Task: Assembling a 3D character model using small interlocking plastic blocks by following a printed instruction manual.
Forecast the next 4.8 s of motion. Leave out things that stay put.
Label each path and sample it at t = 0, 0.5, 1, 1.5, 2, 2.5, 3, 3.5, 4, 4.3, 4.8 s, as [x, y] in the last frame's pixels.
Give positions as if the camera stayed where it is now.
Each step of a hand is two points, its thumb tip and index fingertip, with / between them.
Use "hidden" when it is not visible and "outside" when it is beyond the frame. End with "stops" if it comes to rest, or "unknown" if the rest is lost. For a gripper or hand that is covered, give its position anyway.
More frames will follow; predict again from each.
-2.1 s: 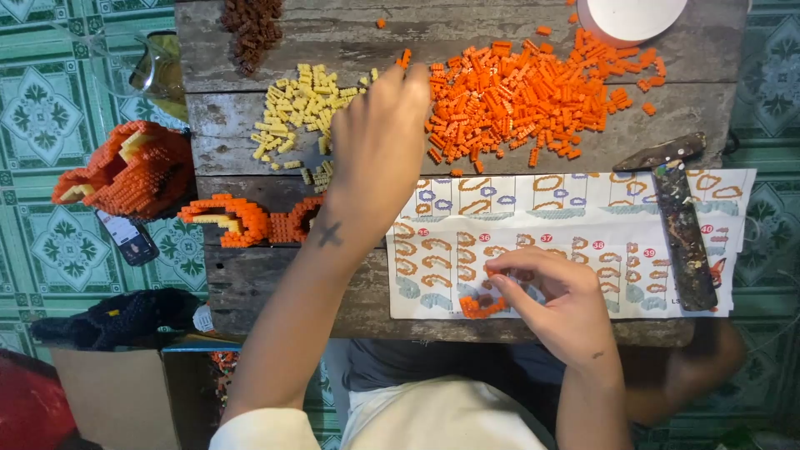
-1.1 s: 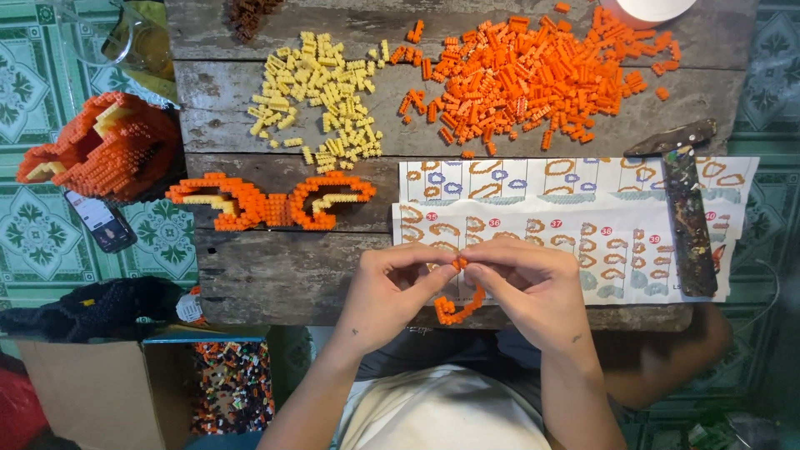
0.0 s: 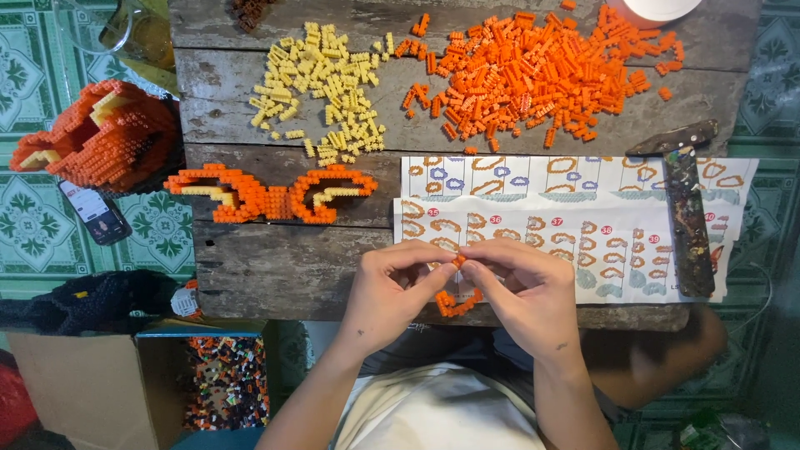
curved orange block piece: [462, 301] [471, 288] [471, 276] [467, 250] [465, 249] [540, 227] stops
left hand: [451, 269]/[458, 257] [403, 249]/[421, 239] [329, 225]/[324, 201] [327, 236]/[327, 211] [325, 233]/[321, 205] [324, 253]/[321, 222] [328, 161]/[329, 157] [318, 152]/[325, 150] [314, 150]/[320, 144] [357, 224]/[366, 216] [411, 272]/[412, 262]
right hand: [466, 268]/[457, 252] [477, 259]/[465, 247] [469, 249]/[464, 234] [478, 227]/[469, 204] [464, 282]/[472, 246] [531, 255]/[538, 217] [375, 147]/[369, 149] [366, 137]/[370, 147] [361, 131]/[362, 139] [388, 165]/[393, 171] [453, 268]/[450, 255]

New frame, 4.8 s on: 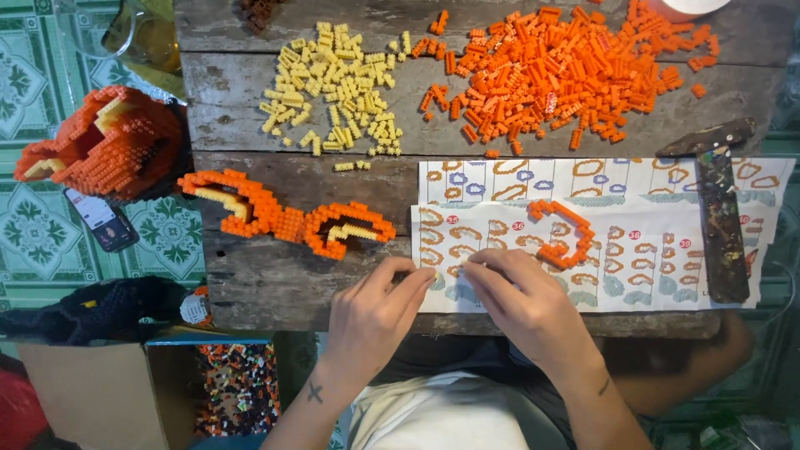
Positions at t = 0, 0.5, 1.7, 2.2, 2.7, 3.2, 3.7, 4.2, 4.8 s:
left hand: [427, 283]/[428, 273] [430, 279]/[427, 266] [423, 282]/[424, 276] [423, 284]/[422, 271] [410, 278]/[428, 272] [414, 280]/[428, 272] stops
right hand: [472, 279]/[469, 265] [448, 283]/[450, 280] [355, 165]/[349, 166] [485, 258]/[477, 257] [467, 298]/[465, 287] [454, 300]/[455, 291] [456, 298]/[453, 292] [456, 300]/[454, 290] [500, 275]/[493, 258]

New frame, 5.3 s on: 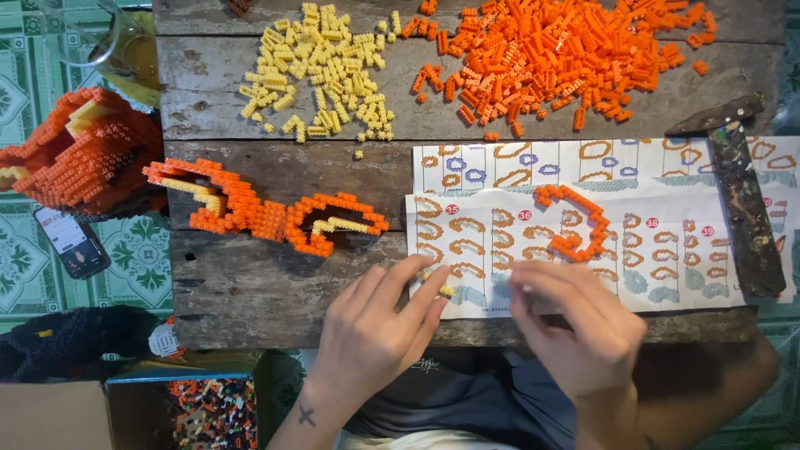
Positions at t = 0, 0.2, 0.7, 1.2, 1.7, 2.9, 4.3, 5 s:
curved orange block piece: [578, 222] [578, 222] [578, 222] [578, 222] [578, 222] [566, 232] [534, 220] [554, 239]
small yellow block strip: [440, 285] [451, 297] [475, 314] [479, 314] [502, 323] [602, 257] [524, 224] [540, 231]
left hand: [443, 295]/[443, 269] [449, 300]/[442, 289] [480, 327]/[479, 308] [481, 323]/[480, 303] [500, 341]/[507, 314] [491, 213]/[509, 217] [495, 218]/[500, 222] [518, 219]/[525, 203]
right hand: [508, 287]/[515, 280] [494, 307]/[498, 302] [492, 322]/[502, 319] [486, 322]/[495, 318] [501, 329]/[507, 329] [608, 269]/[608, 263] [536, 235]/[532, 229] [546, 280]/[584, 225]

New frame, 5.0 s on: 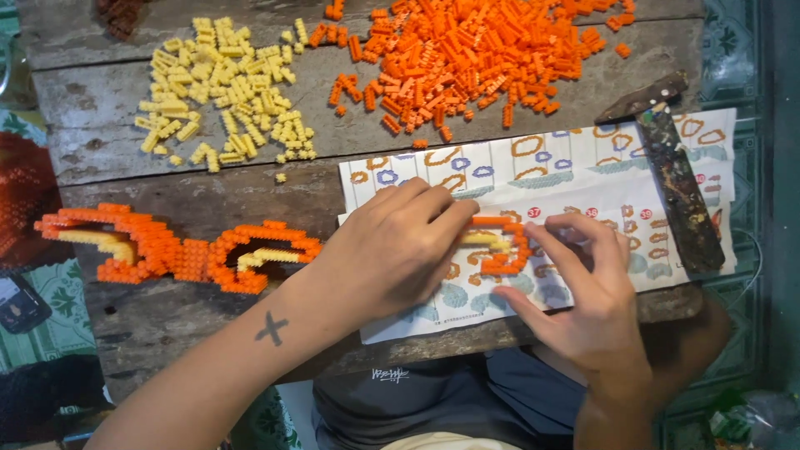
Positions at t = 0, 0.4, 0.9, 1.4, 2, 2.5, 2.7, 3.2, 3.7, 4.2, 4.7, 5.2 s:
curved orange block piece: [502, 243] [497, 246] [488, 240] [485, 242] [487, 243] [496, 246] [509, 263] [583, 261] [595, 243] [600, 234] [654, 258] [667, 264]
orange and yellow double-loop block assembly: [191, 260] [191, 260] [191, 260] [191, 260] [191, 260] [191, 260] [191, 260] [198, 283] [315, 291] [419, 286] [495, 262] [456, 229]
small yellow block strip: [484, 240] [472, 247] [483, 245] [482, 245] [484, 247] [486, 253] [503, 268] [571, 271] [584, 242] [585, 230] [645, 251] [661, 258]
left hand: [460, 230]/[465, 213] [481, 266]/[482, 232] [488, 269]/[490, 250] [487, 264]/[488, 243] [492, 267]/[493, 243] [328, 252]/[334, 161] [93, 288]/[79, 205] [135, 323]/[110, 247] [246, 346]/[234, 236] [347, 343]/[321, 232] [440, 291]/[455, 206] [385, 268]/[370, 154]
right hand: [498, 286]/[528, 227] [505, 267]/[514, 235] [498, 265]/[509, 227] [495, 262]/[507, 227] [492, 259]/[504, 227] [509, 258]/[533, 242] [528, 263]/[549, 240] [604, 281]/[647, 230] [611, 268]/[644, 227] [598, 266]/[652, 222] [635, 290]/[692, 277] [644, 296]/[703, 283]

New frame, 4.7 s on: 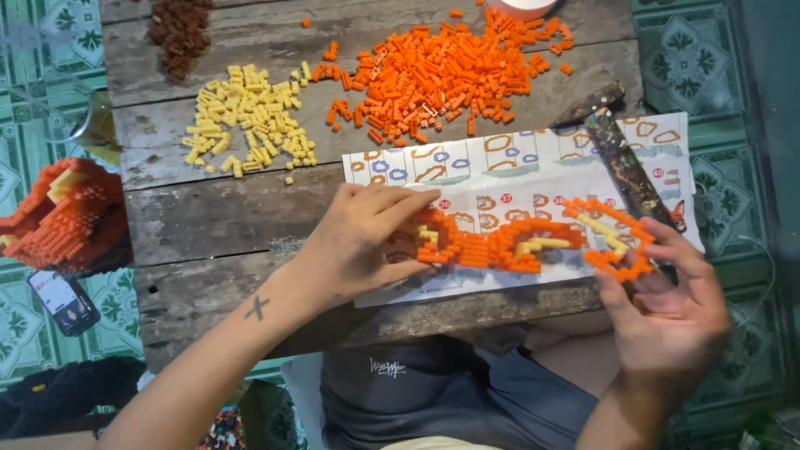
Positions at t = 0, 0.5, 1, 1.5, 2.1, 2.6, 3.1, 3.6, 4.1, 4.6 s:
curved orange block piece: [612, 238] [631, 247] [612, 256] [443, 245] [437, 243] [438, 242] [446, 246] [452, 246] [482, 266] [509, 277]
orange and yellow double-loop block assembly: [475, 250] [420, 200] [494, 267] [498, 261] [496, 263] stops
small yellow block strip: [605, 233] [625, 242] [610, 252] [433, 245] [429, 242] [429, 242] [445, 242] [439, 242] hidden hidden
left hand: [427, 275]/[432, 197] [363, 229]/[344, 137] [443, 291]/[460, 212] [414, 272]/[428, 207] [415, 249]/[420, 218] [413, 247]/[418, 217] [348, 158]/[370, 168] [290, 140]/[321, 174] [302, 147]/[329, 179] [296, 145]/[323, 176]
right hand: [600, 268]/[646, 252] [615, 278]/[663, 261] [621, 280]/[641, 276] [440, 283]/[458, 264] [443, 280]/[457, 236] [454, 282]/[462, 237] [484, 281]/[490, 243] [467, 292]/[466, 241] [478, 294]/[466, 247] [498, 302]/[494, 255]

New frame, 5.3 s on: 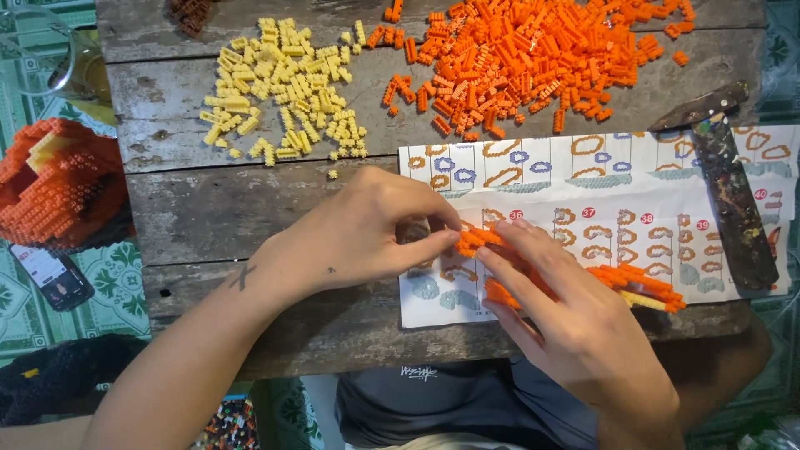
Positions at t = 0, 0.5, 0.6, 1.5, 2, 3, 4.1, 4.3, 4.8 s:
curved orange block piece: [492, 259] [495, 260] [498, 261] [504, 258] stops
orange and yellow double-loop block assembly: [562, 284] [563, 284] [565, 285] [539, 285] [547, 274] stops
dark worn hammer: [730, 188] [730, 188] [730, 188] [734, 168] [662, 332] [606, 334] [604, 306] [596, 300] [578, 298]
left hand: [456, 237]/[460, 235] [465, 241]/[477, 231] [466, 245]/[474, 239] [458, 261]/[467, 230] stops
right hand: [490, 296]/[482, 251] [488, 295]/[478, 247] [491, 300]/[486, 241] [728, 211]/[766, 157] [655, 394]/[667, 306] [612, 400]/[615, 333] [615, 374]/[608, 311] [602, 360]/[594, 298] [592, 365]/[618, 306]

